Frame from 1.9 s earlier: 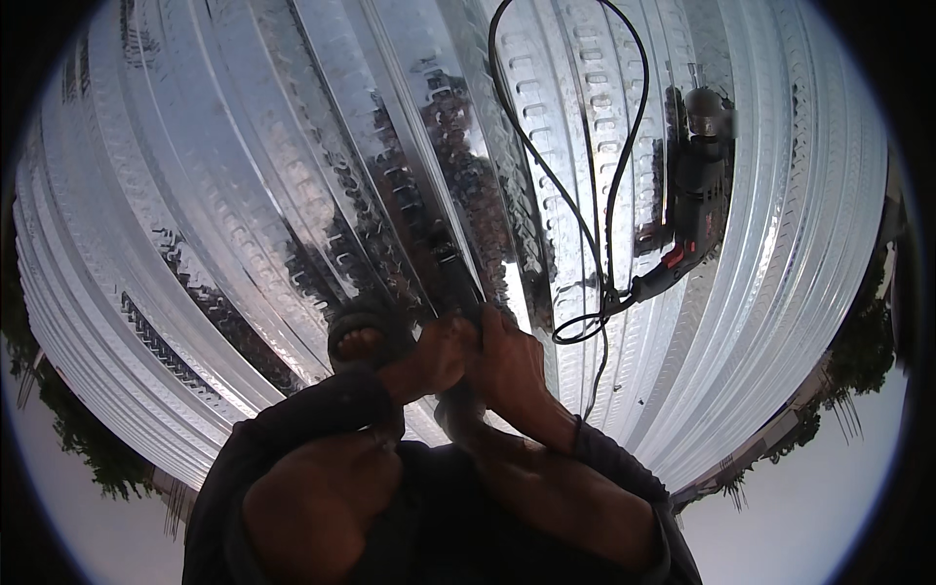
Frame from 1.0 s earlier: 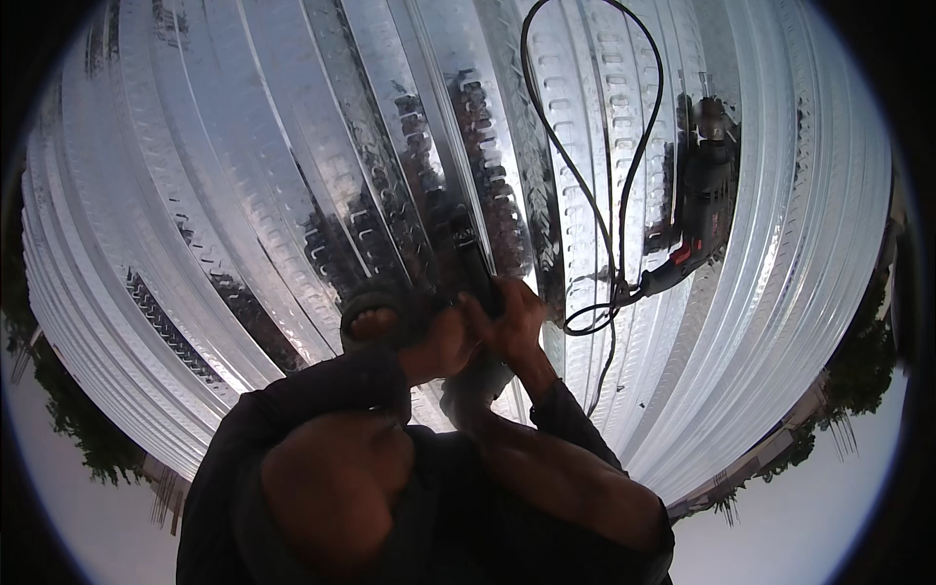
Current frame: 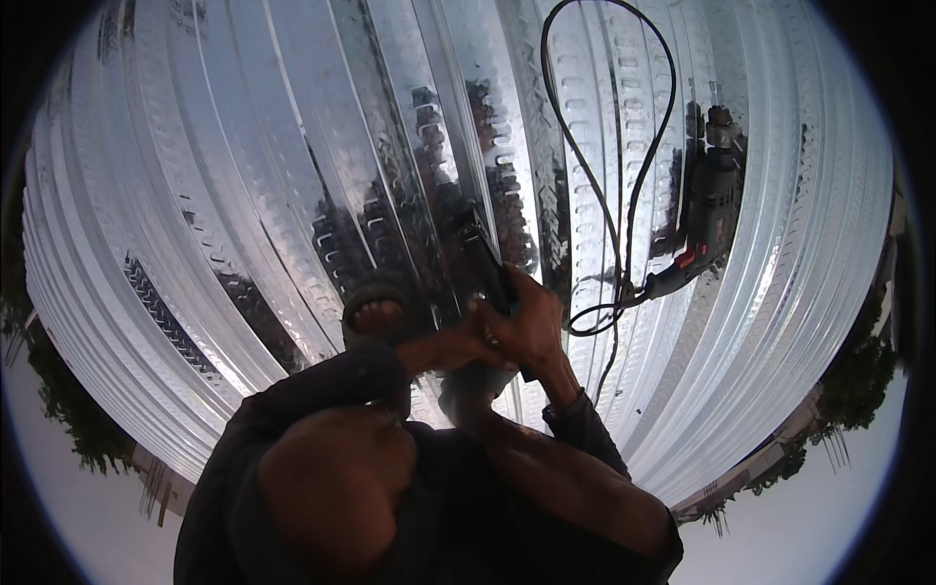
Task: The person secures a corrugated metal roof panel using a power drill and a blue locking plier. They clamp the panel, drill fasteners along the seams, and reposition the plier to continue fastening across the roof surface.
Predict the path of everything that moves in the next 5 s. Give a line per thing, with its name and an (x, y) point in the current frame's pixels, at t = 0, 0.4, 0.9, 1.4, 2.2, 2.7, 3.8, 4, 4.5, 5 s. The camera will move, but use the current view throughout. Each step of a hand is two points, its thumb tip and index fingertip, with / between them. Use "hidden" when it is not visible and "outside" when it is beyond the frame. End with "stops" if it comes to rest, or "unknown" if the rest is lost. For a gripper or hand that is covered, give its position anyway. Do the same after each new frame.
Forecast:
blue-handled rivet pliers: (486, 263) (483, 258) (474, 254) (488, 261) (564, 247) (631, 275) (607, 132) (605, 157) (558, 152) (562, 140)
left hand: (510, 365)/(523, 319) (515, 331)/(515, 296) (508, 324)/(516, 307) (525, 361)/(527, 312) (543, 341)/(533, 301) (561, 358)/(545, 328) (200, 251)/(188, 248) (212, 241)/(191, 239) stops
right hand: (476, 304)/(510, 266) (478, 290)/(502, 267) (471, 297)/(499, 286) (465, 311)/(505, 260) (546, 289)/(547, 279) (617, 334)/(613, 305) (597, 137)/(593, 133) (594, 156)/(597, 159) (546, 149)/(546, 146) (558, 143)/(555, 141)

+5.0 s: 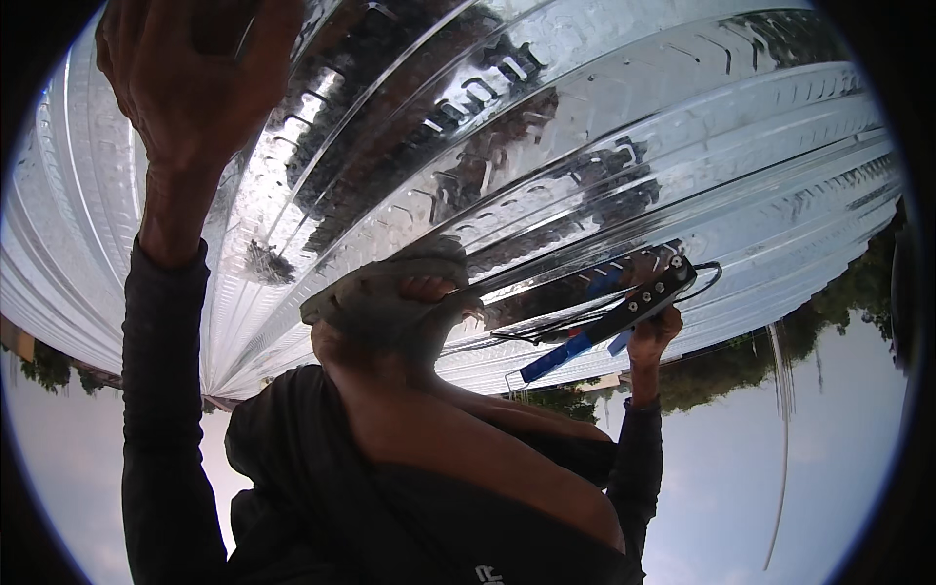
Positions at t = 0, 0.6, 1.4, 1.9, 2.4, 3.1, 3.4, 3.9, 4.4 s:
blue-handled rivet pliers: (639, 307) (707, 305) (655, 287) (666, 290) (638, 319) (655, 230) (679, 238) stops
small metal rivet: hidden hidden hidden hidden (717, 225) (713, 191) (691, 172) hidden hidden
left hand: outside outside outside (542, 105)/(575, 71) (711, 225)/(732, 222) (714, 198)/(719, 179) (695, 176)/(703, 160) (775, 152)/(776, 138) (794, 37)/(801, 24)
right hand: (636, 304)/(633, 294) (703, 292)/(704, 284) (649, 303)/(654, 295) (655, 315)/(657, 311) (623, 340)/(620, 336) (641, 254)/(630, 255) (664, 258)/(666, 259) (476, 353)/(471, 350) (414, 339)/(407, 331)

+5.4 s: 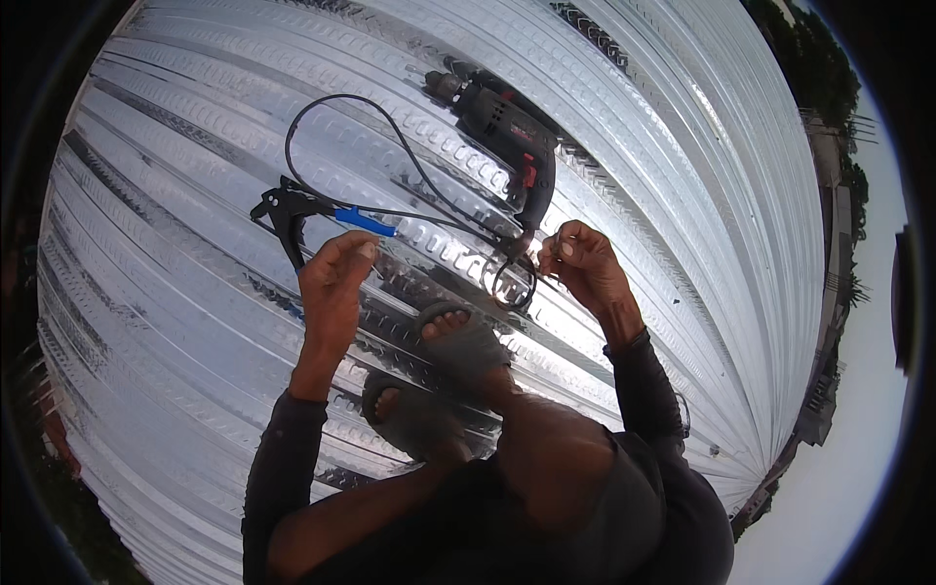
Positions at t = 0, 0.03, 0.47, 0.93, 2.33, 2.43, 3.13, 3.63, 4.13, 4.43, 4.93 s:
black and red power drill: (505, 132) (505, 132) (505, 132) (493, 111) (420, 271) (421, 270) (430, 256) (411, 317) (364, 341) (337, 345) (327, 344)
small metal rivet: (376, 244) (398, 242) (399, 245) hidden hidden hidden hidden hidden hidden hidden hidden
left hand: (346, 246)/(353, 235) (374, 249)/(384, 239) (385, 257)/(402, 251) (409, 326)/(424, 326) (358, 300)/(362, 291) (360, 299)/(365, 289) (355, 295)/(360, 286) (375, 288)/(380, 275) (374, 283)/(381, 271) (373, 286)/(380, 275) (352, 298)/(377, 294)
right hand: (570, 248)/(561, 236) (551, 243)/(543, 235) (451, 197)/(462, 189) (546, 148)/(524, 141) (521, 312)/(520, 225) (522, 313)/(522, 226) (549, 299)/(528, 229) (551, 331)/(467, 278) (497, 345)/(393, 307) (468, 374)/(372, 319) (426, 368)/(363, 333)

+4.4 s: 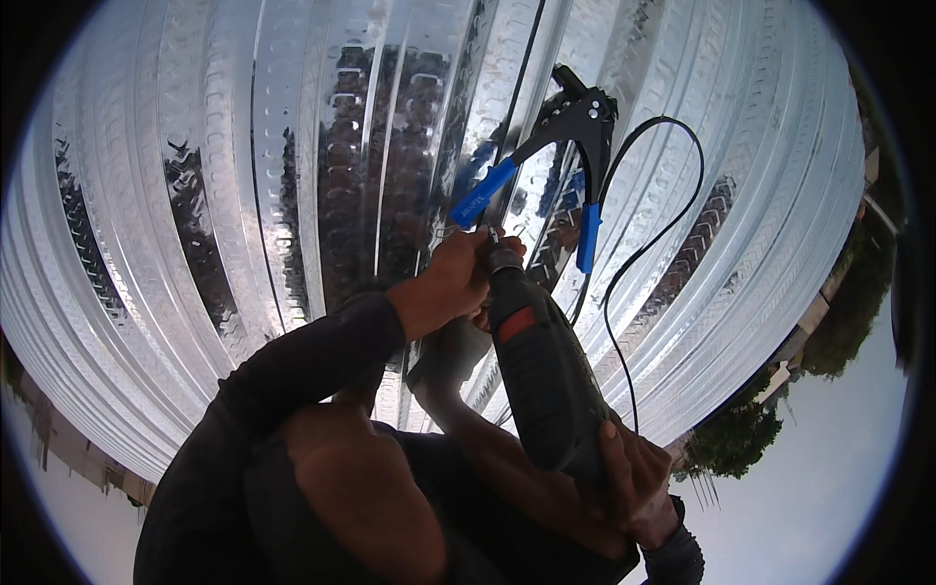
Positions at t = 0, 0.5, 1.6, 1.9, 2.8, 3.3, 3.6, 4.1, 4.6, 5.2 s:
black and red power drill: (541, 366) (547, 364) (554, 367) (550, 371) (534, 373) (547, 368) (549, 365) (599, 385) (588, 470) (586, 441)
left hand: (481, 228)/(499, 233) (548, 306)/(549, 319) (544, 311)/(548, 321) (548, 316)/(549, 326) (540, 318)/(540, 329) (550, 314)/(548, 324) (546, 313)/(545, 322) (531, 259)/(553, 282) (583, 341)/(583, 347) (563, 374)/(560, 293)
right hand: (576, 477)/(606, 416) (578, 464)/(588, 412) (546, 470)/(609, 402) (538, 479)/(596, 411) (557, 472)/(582, 394) (571, 483)/(596, 389) (573, 468)/(587, 395) (597, 417)/(619, 367) (554, 477)/(601, 447) (504, 457)/(566, 414)

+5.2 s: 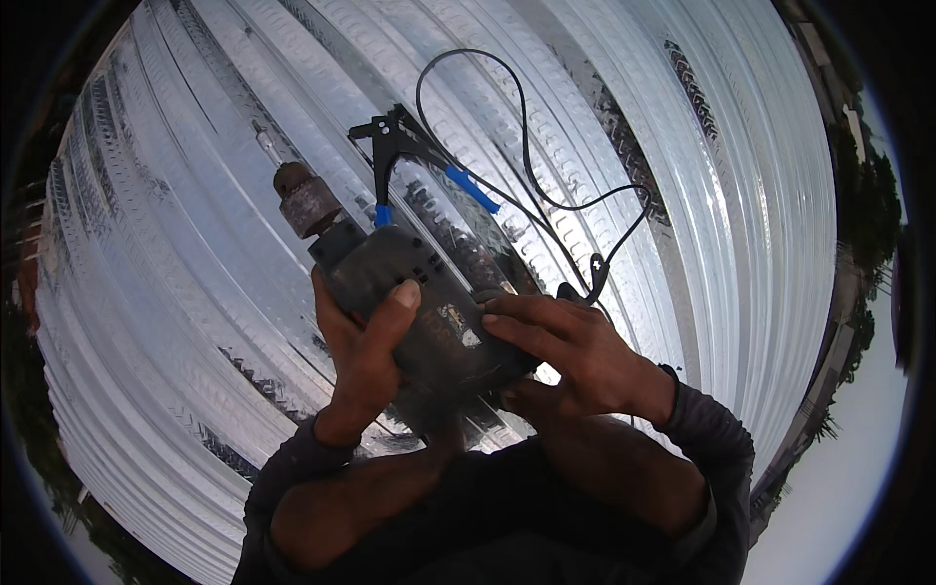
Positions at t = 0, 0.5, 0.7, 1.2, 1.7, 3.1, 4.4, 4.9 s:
black and red power drill: (414, 310) (426, 300) (429, 305) (383, 288) (462, 258) (626, 361) (794, 474) (764, 478)
black power cord with plug: (538, 197) (538, 197) (538, 197) (538, 197) (538, 197) (591, 396) (615, 510) outside
left hand: (401, 285)/(370, 246) (396, 266)/(380, 233) (399, 270)/(385, 240) (309, 195)/(379, 178) (346, 96)/(430, 66) (636, 334)/(610, 308) (803, 426)/(799, 404) (797, 434)/(785, 422)
right hand: (512, 396)/(492, 314) (525, 337)/(514, 301) (536, 339)/(516, 308) (488, 346)/(486, 282) (482, 296)/(532, 250) (629, 431)/(635, 440) outside outside

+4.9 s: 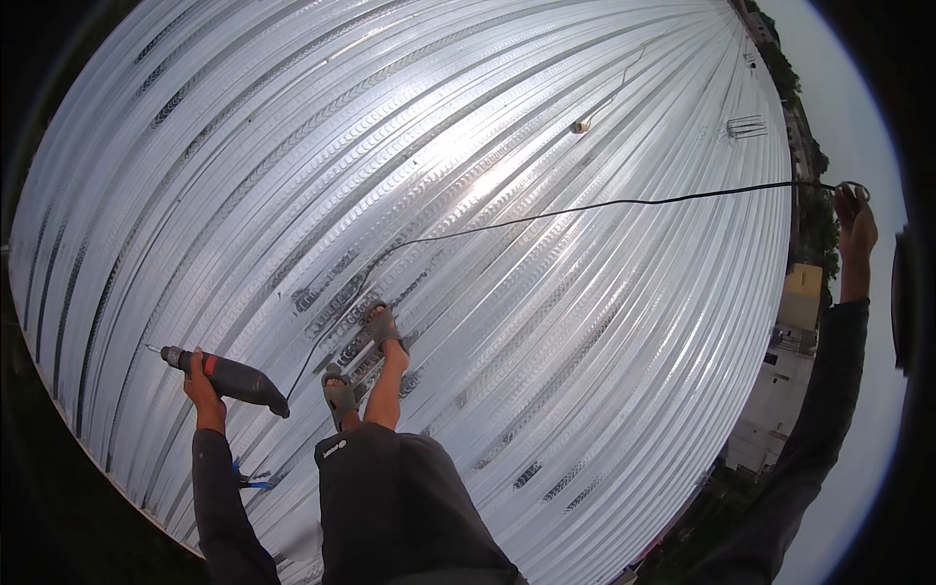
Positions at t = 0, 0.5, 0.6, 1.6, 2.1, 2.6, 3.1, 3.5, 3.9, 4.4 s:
black and red power drill: (234, 380) (309, 300) (324, 276) (414, 165) (405, 160) (409, 162) (451, 139) stops
black power cord with plug: (585, 208) (613, 163) (613, 166) (566, 121) (569, 123) (563, 123) (517, 154) (520, 151) (540, 125) (540, 124)
left hand: (195, 354)/(202, 359) (292, 264)/(286, 276) (313, 241)/(299, 252) (417, 160)/(394, 155) (402, 143)/(379, 153) (403, 144)/(374, 150) (522, 142)/(518, 151) (512, 140)/(506, 138) (529, 112)/(525, 112) (523, 117)/(505, 110)
right hand: (860, 190)/(851, 182) (735, 144)/(728, 149) (718, 136)/(711, 142) (640, 110)/(634, 108) (624, 118)/(618, 118) (593, 121)/(586, 120) (506, 206)/(507, 201) (574, 129)/(576, 121) (574, 128)/(573, 120) (583, 124)/(588, 113)

